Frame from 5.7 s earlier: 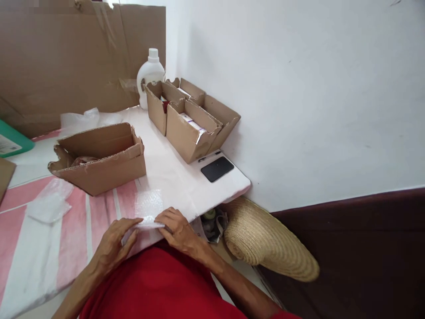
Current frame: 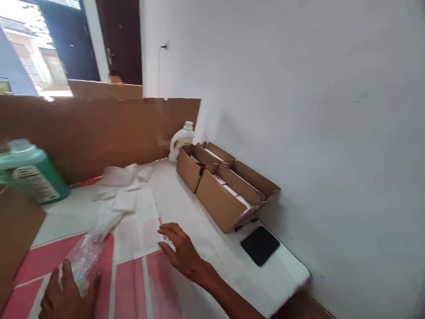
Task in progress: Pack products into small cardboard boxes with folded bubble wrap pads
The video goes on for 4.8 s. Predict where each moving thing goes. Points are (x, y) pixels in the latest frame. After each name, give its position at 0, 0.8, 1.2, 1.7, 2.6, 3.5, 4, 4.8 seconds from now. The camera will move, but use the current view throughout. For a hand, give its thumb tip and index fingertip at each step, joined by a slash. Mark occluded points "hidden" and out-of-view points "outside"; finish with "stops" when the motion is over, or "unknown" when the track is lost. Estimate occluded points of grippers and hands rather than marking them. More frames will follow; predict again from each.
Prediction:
cardboard box with white-purple cartons: (226, 197) (238, 193) (164, 225) (160, 228) stops
bubble wrap sheet: (86, 253) (146, 217) (113, 253) outside hidden outside outside outside
right hand: (162, 244)/(156, 234) (227, 203)/(222, 205) (183, 231)/(177, 241) (172, 290)/(166, 276) (180, 292)/(183, 299) outside/(146, 290) (188, 313)/(191, 266) outside

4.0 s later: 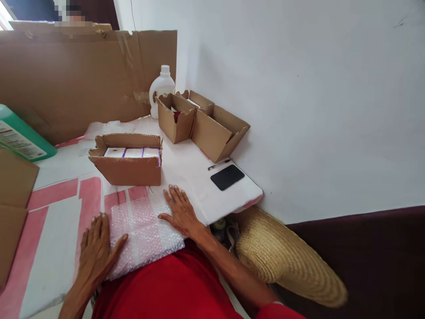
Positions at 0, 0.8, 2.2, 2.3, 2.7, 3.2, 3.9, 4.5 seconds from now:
bubble wrap sheet: (141, 233) (144, 238) (141, 218) (143, 217) (133, 219) (143, 229) (146, 218) (147, 216)
left hand: (122, 237)/(105, 215) (110, 267)/(120, 247) (138, 240)/(138, 223) (137, 238)/(137, 224) (128, 241)/(135, 236) (139, 265)/(139, 241) (135, 233)/(130, 225) (143, 241)/(149, 229)
right hand: (160, 216)/(164, 192) (178, 230)/(169, 225) (156, 236)/(157, 210) (164, 230)/(163, 206) (154, 220)/(146, 211) (157, 242)/(151, 242) (163, 226)/(164, 234) (159, 240)/(157, 223)

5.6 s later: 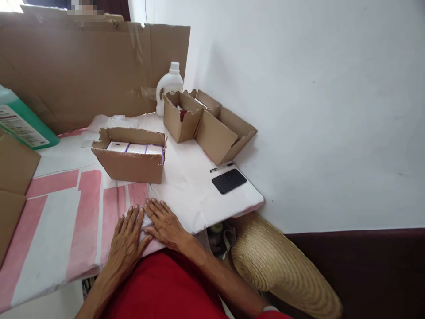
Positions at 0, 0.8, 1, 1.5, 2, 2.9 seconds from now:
cardboard box with white-purple cartons: (131, 156) (131, 156) (131, 156) (131, 156) (131, 156) (147, 158)
bubble wrap sheet: (146, 222) (172, 138) (141, 136) (133, 159) (15, 151) (15, 151)
left hand: (148, 232)/(143, 210) (121, 167)/(116, 144) (119, 173)/(121, 159) (125, 160)/(126, 157) (86, 153)/(82, 140) (113, 190)/(109, 177)
right hand: (144, 229)/(143, 206) (173, 135)/(166, 137) (144, 133)/(140, 137) (129, 154)/(139, 161) (165, 149)/(170, 132) (164, 163)/(165, 154)

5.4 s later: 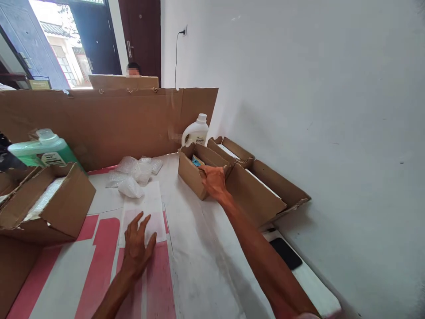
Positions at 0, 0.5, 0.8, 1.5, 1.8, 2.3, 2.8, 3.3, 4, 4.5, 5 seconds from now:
cardboard box with blue and maroon pouches: hidden (167, 203) (151, 203) (144, 215) stops
bubble wrap sheet: (126, 182) (125, 179) (98, 178) outside hidden hidden hidden hidden hidden outside outside
left hand: (152, 231)/(151, 215) (131, 188)/(130, 183) (100, 182)/(98, 177) outside outside outside outside (160, 268)/(172, 251) outside/(130, 293) outside/(132, 306) outside/(113, 288)

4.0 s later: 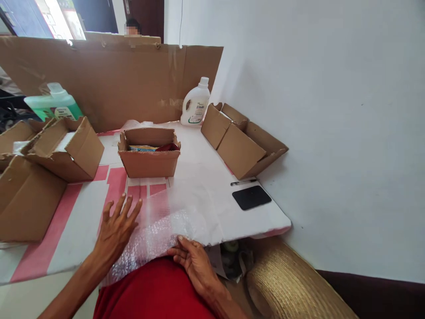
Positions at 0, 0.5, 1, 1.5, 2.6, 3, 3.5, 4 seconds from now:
bubble wrap sheet: (153, 239) (150, 225) (145, 222) (156, 221) (148, 212) (149, 211) (151, 210) (153, 214)
left hand: (132, 217)/(140, 204) (138, 224)/(142, 210) (135, 226)/(127, 205) (126, 219)/(119, 200) (104, 230)/(103, 228) (108, 219)/(103, 215) (135, 226)/(128, 205) (127, 251)/(125, 222)
right hand: (180, 236)/(179, 241) (176, 248)/(174, 276) (143, 223)/(150, 197) (177, 204)/(184, 186) (193, 215)/(192, 216) (197, 209)/(194, 210) (150, 231)/(156, 203) (184, 208)/(183, 188)

